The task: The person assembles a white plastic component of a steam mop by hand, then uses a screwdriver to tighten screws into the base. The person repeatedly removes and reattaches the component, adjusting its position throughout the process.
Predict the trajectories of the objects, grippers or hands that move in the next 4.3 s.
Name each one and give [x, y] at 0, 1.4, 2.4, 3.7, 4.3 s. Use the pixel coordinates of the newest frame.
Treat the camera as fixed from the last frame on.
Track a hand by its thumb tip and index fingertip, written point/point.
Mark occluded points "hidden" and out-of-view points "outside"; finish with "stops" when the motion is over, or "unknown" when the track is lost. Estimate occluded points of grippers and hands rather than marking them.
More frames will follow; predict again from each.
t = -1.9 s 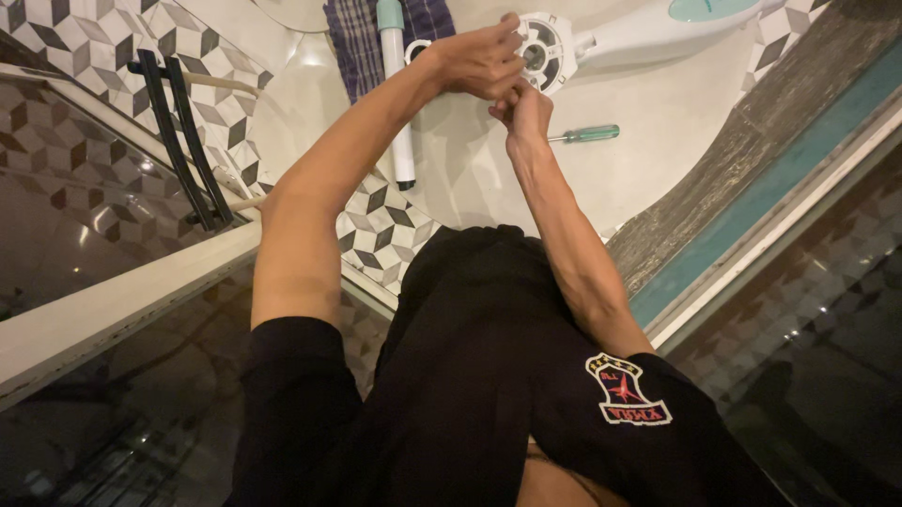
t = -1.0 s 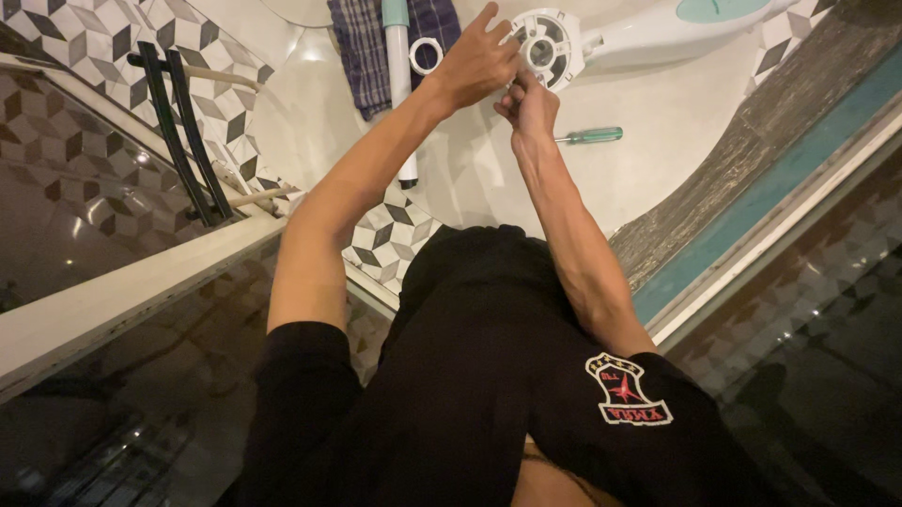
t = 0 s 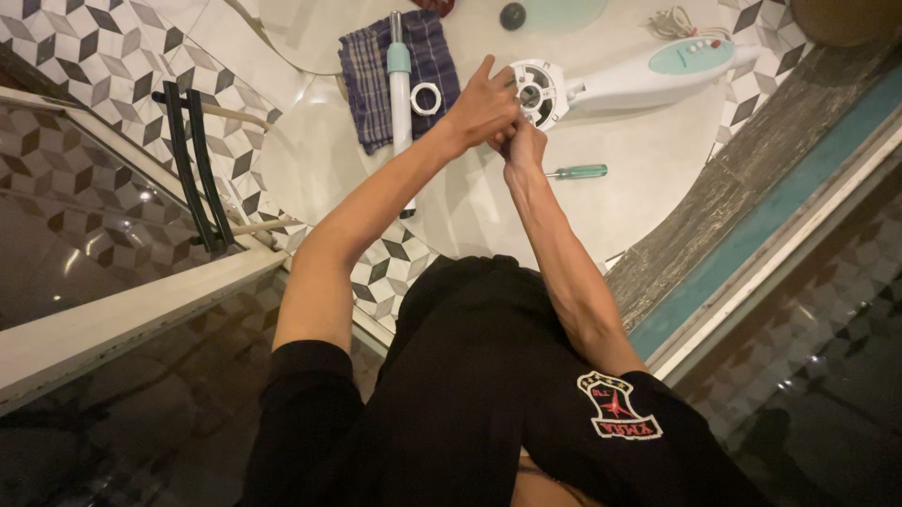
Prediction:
white fan motor head and body with mint control panel: [603, 87] [606, 88] [594, 100] [545, 143] [548, 142]
left hand: [508, 117]/[504, 107] [499, 96]/[496, 92] [496, 118]/[492, 85] [526, 128]/[500, 127] [546, 130]/[504, 112]
right hand: [515, 110]/[507, 118] [514, 111]/[509, 119] [514, 132]/[512, 142] [532, 176]/[527, 179] [526, 173]/[525, 182]

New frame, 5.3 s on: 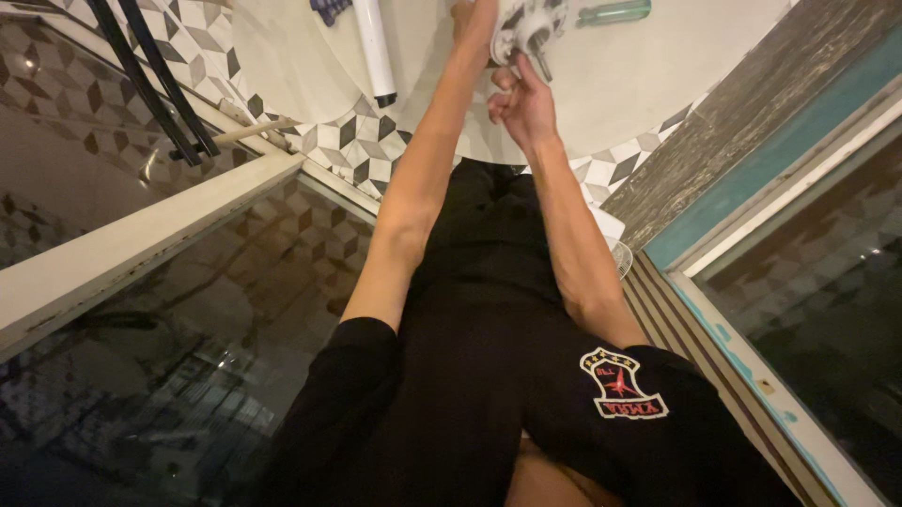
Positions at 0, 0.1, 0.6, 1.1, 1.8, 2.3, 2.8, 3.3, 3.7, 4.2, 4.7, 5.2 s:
white fan motor head and body with mint control panel: [543, 17] [542, 14] outside outside outside outside outside outside outside outside outside outside
left hand: outside outside outside [495, 7]/outside outside outside/[488, 2] [495, 2]/outside outside outside outside [484, 18]/outside [482, 24]/outside
right hand: [524, 55]/[509, 62] [526, 43]/[511, 58] [530, 22]/[514, 32] [515, 18]/[498, 31] [511, 13]/[490, 9] [519, 6]/[487, 21] [513, 3]/[484, 19] outside/[487, 11] [501, 4]/[484, 15] [514, 11]/[542, 4] [522, 37]/[516, 26] [521, 32]/[519, 31]

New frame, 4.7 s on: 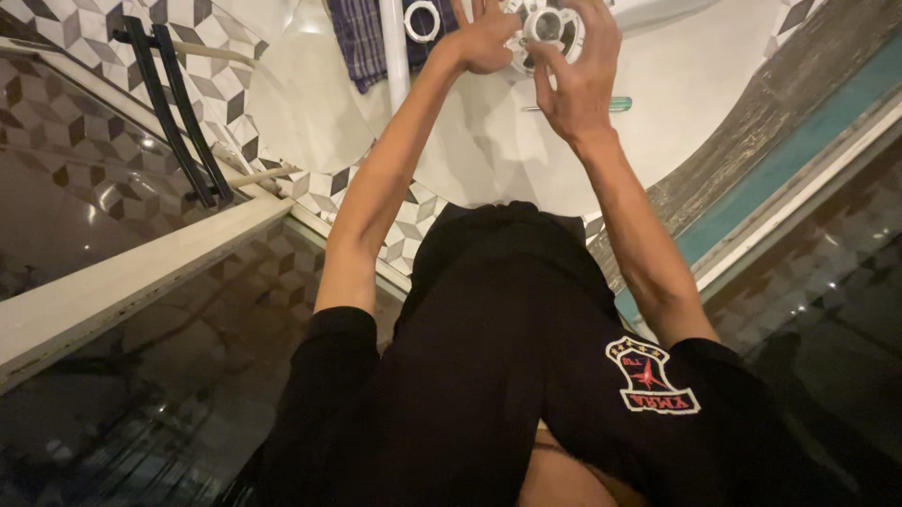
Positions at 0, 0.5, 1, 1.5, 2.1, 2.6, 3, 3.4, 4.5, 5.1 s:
white fan motor head and body with mint control panel: [623, 11] [619, 8] [618, 11] [622, 9] [624, 14] [621, 26] [639, 37] [652, 29] [659, 35] [677, 47]
left hand: [499, 58]/[526, 28] [498, 62]/[519, 28] [497, 60]/[518, 23] [500, 66]/[524, 33] [523, 80]/[521, 34] [511, 91]/[514, 79] [516, 105]/[512, 105] [500, 82]/[491, 78] [504, 96]/[501, 94] [498, 34]/[517, 25]
right hand: [543, 60]/[540, 48] [539, 60]/[537, 59] [542, 62]/[538, 64] [549, 72]/[547, 49] [539, 70]/[546, 38] [645, 40]/[638, 49] [608, 46]/[633, 55] unknown

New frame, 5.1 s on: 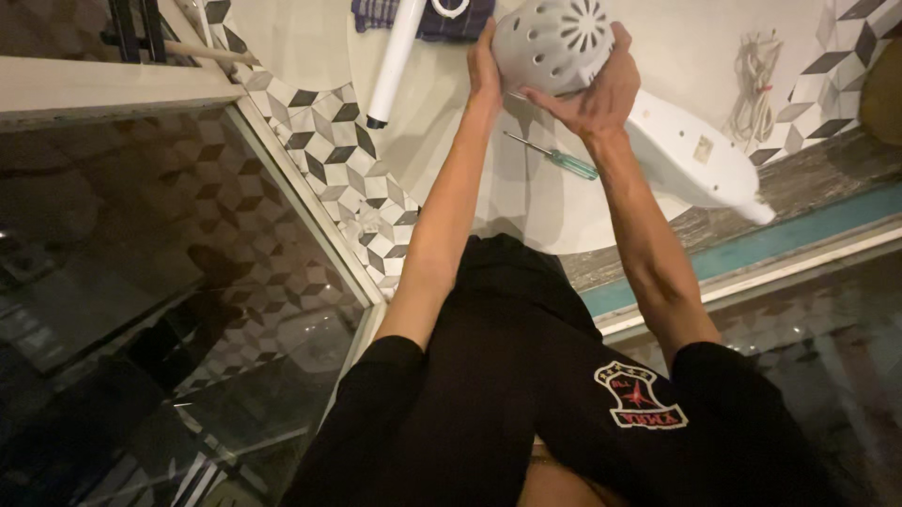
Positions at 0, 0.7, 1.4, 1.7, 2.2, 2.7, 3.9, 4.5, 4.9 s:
white fan motor head and body with mint control panel: [634, 120] [633, 110] [624, 96] [627, 98] [636, 92] [643, 86] [675, 69] [656, 138] [629, 159]
left hand: [490, 13]/[511, 15] [484, 21]/[505, 21] [465, 100]/[470, 78] [479, 135]/[484, 120] [469, 126]/[478, 110] [471, 118]/[485, 102] outside [577, 55]/[527, 10] [541, 73]/[459, 42]
right hand: [530, 89]/[611, 21] [540, 76]/[619, 15] [594, 13]/[613, 8] [605, 3]/[617, 18] [562, 17]/outside [571, 11]/outside [596, 41]/outside [602, 119]/[636, 79] [588, 147]/[593, 106]

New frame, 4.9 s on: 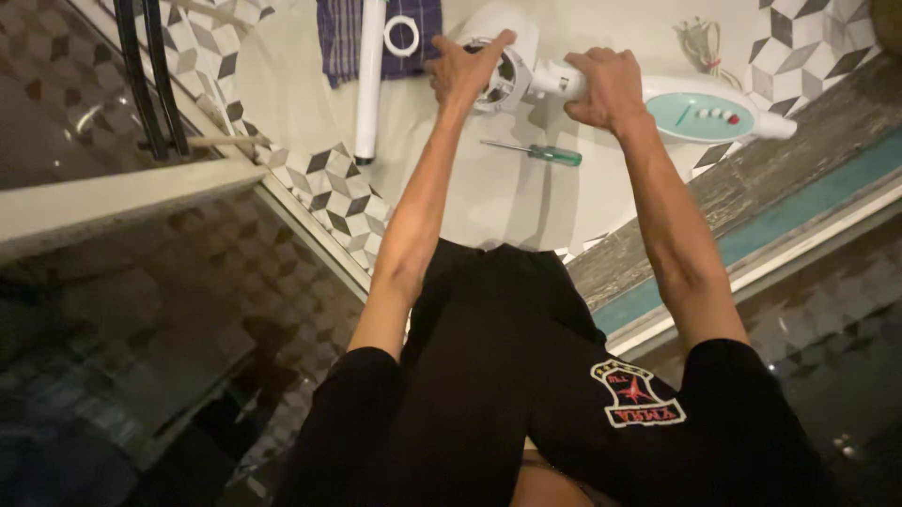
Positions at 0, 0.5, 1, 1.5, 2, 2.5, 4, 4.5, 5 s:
white fan motor head and body with mint control panel: [613, 96] [601, 85] [592, 68] [595, 69] [592, 69] [593, 70] [599, 92] [597, 99] [597, 102]
left hand: [512, 40]/[433, 36] [476, 82]/[463, 30] [504, 82]/[462, 8] [503, 80]/[451, 9] [501, 86]/[469, 22] [490, 88]/[456, 34] [497, 86]/[468, 83] [501, 121]/[462, 58] [520, 122]/[460, 62]
right hand: [575, 104]/[570, 63] [566, 95]/[560, 72] [525, 86]/[541, 42] [529, 83]/[542, 50] [531, 81]/[544, 33] [535, 85]/[545, 38] [533, 60]/[536, 68] [529, 55]/[543, 71] [541, 52]/[538, 57]

